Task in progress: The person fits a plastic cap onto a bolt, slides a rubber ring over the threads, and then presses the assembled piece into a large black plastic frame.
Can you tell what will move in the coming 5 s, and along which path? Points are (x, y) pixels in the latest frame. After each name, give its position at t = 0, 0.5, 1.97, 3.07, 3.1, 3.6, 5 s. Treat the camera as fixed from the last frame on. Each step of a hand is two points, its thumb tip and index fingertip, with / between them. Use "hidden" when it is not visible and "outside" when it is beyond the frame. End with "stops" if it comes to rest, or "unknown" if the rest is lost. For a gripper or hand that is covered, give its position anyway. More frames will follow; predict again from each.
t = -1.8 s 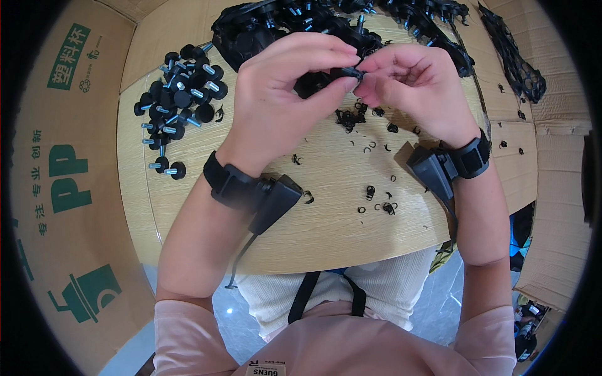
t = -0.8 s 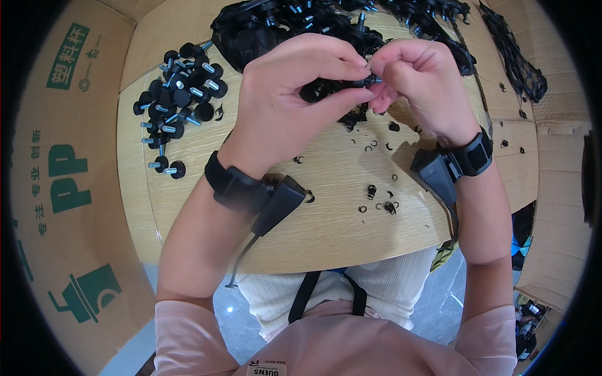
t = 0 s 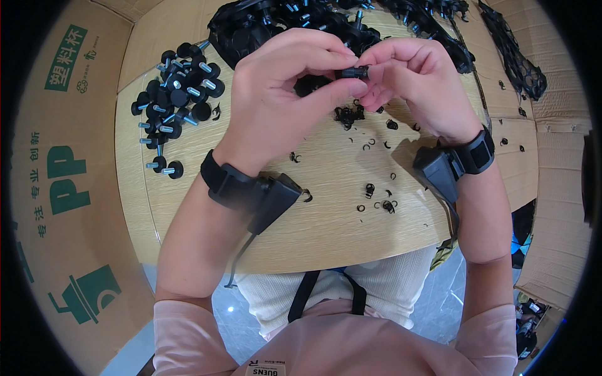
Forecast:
black rubber-capped bolt: (354, 72) (365, 81) (360, 76) (344, 64) (345, 64) (357, 65) (345, 57)
left hand: (341, 88)/(350, 61) (341, 93)/(355, 69) (347, 95)/(355, 83) (351, 85)/(345, 52) (353, 83)/(346, 51) (351, 81)/(349, 55) (344, 75)/(343, 36)
right hand: (377, 71)/(358, 69) (380, 71)/(361, 70) (371, 65)/(357, 74) (362, 62)/(368, 50) (363, 62)/(369, 50) (367, 54)/(365, 49) (366, 66)/(357, 49)

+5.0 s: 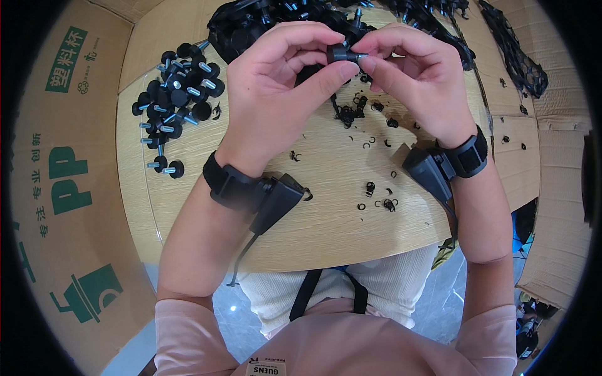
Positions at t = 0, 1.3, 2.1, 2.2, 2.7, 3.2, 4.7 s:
black rubber-capped bolt: (343, 55) (349, 59) (356, 69) (354, 69) (346, 53) (343, 56) (370, 77)
left hand: (342, 72)/(340, 33) (344, 78)/(349, 39) (339, 85)/(354, 55) (339, 86)/(355, 56) (338, 74)/(338, 36) (340, 72)/(343, 40) (352, 87)/(361, 57)
right hand: (365, 64)/(356, 46) (371, 67)/(361, 60) (376, 55)/(360, 60) (379, 54)/(363, 58) (366, 62)/(360, 55) (365, 71)/(353, 56) (396, 43)/(388, 44)

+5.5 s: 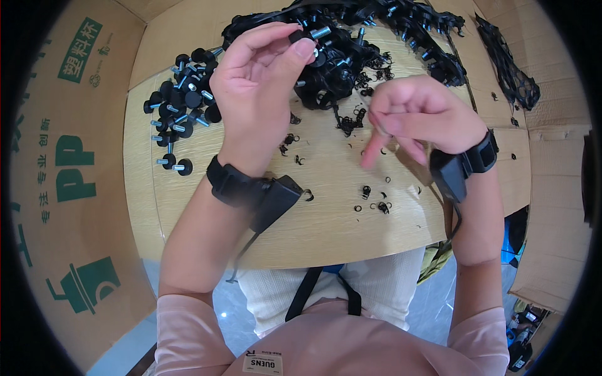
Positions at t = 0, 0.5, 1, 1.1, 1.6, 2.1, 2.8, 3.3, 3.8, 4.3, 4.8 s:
black rubber-capped bolt: (309, 36) (349, 62) (330, 47) (336, 54) (349, 63) (348, 74) (361, 76) (361, 86) (358, 72) (218, 51) (183, 62)
thin black rubber strip: (374, 115) (374, 103) (373, 92) (387, 87) (384, 62) (435, 28) hidden hidden hidden hidden hidden
thin black rubber loop: hidden hidden hidden hidden hidden hidden (370, 95) (386, 65) (389, 87) (400, 36) (379, 38)
left hand: (314, 54)/(306, 29) (342, 82)/(341, 48) (334, 70)/(332, 38) (339, 75)/(339, 48) (342, 75)/(342, 47) (347, 85)/(350, 62) (353, 97)/(360, 66) (351, 103)/(361, 74) (347, 82)/(346, 57) (235, 40)/(233, 27) (194, 57)/(193, 44)
right hand: (388, 111)/(379, 120) (378, 79)/(374, 91) (384, 81)/(377, 95) (404, 73)/(394, 89) (392, 65)/(378, 52) (439, 32)/(423, 10) (373, 110)/(365, 109) (387, 85)/(358, 63) (374, 92)/(394, 104) (400, 44)/(374, 18) (369, 77)/(364, 42)

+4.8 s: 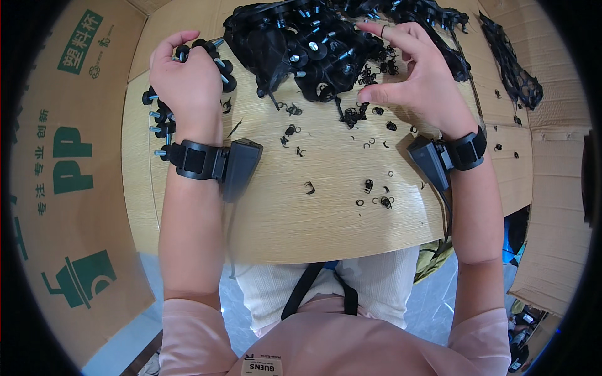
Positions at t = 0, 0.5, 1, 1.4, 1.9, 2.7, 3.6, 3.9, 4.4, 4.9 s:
black rubber-capped bolt: hidden hidden (352, 80) (388, 49) (351, 74) (355, 86) (346, 69) (346, 75) stops
left hand: (194, 48)/(193, 35) (292, 46)/(299, 35) (325, 88)/(335, 68) (318, 86)/(329, 73) (333, 99)/(339, 64) (336, 100)/(356, 71) (335, 89)/(344, 56) (337, 93)/(346, 61) (341, 98)/(351, 68) (337, 89)/(342, 62)
right hand: (372, 70)/(368, 35) (386, 48)/(400, 54) (360, 87)/(362, 74) (390, 61)/(402, 58) (365, 80)/(363, 64) (373, 91)/(363, 79) (373, 81)/(363, 59) (368, 81)/(362, 66) (375, 73)/(367, 63) (367, 88)/(355, 69)

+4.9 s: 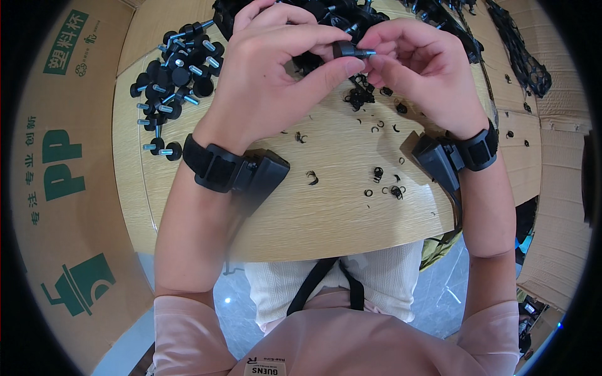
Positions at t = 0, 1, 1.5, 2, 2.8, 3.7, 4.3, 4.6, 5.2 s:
black rubber-capped bolt: (351, 52) (351, 51) (352, 59) (357, 54) (353, 59) (354, 50) (370, 63) (336, 22) (359, 41)
left hand: (341, 67)/(345, 37) (344, 71)/(345, 41) (344, 79)/(352, 44) (342, 75)/(356, 40) (343, 80)/(354, 44) (332, 60)/(346, 30) (353, 75)/(369, 45) (332, 42)/(328, 10) (343, 62)/(356, 28)
right hand: (375, 65)/(360, 45) (381, 48)/(365, 33) (379, 62)/(367, 52) (379, 65)/(364, 48) (379, 70)/(365, 57) (402, 43)/(390, 42) (402, 22)/(394, 19) (378, 49)/(370, 27) (388, 31)/(362, 28)

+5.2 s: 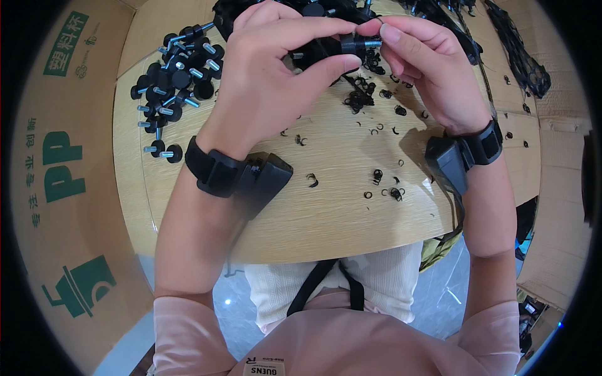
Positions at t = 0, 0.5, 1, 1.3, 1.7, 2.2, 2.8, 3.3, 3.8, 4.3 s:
black rubber-capped bolt: (358, 43) (335, 19) (354, 39) (353, 34) (327, 24) (334, 30) (308, 28) (308, 20) (329, 29) (343, 28)
thin black rubber loop: (360, 35) (357, 37) (374, 30) (385, 20) (381, 56) (429, 33) (422, 67) (414, 98) hidden hidden
left hand: (343, 64)/(356, 31) (332, 44)/(329, 9) (347, 51)/(351, 21) (340, 47)/(340, 21) (311, 26)/(313, 9) (311, 21)/(323, 13) (281, 16)/(305, 11) (287, 6)/(306, 9) (308, 16)/(309, 15) (322, 23)/(323, 10)
right hand: (388, 33)/(361, 30) (360, 50)/(352, 52) (383, 40)/(384, 28) (384, 39)/(375, 41) (384, 54)/(381, 60) (435, 42)/(425, 58) (425, 24)/(402, 37) (419, 95)/(412, 110) (440, 36)/outside (393, 74)/(367, 22)

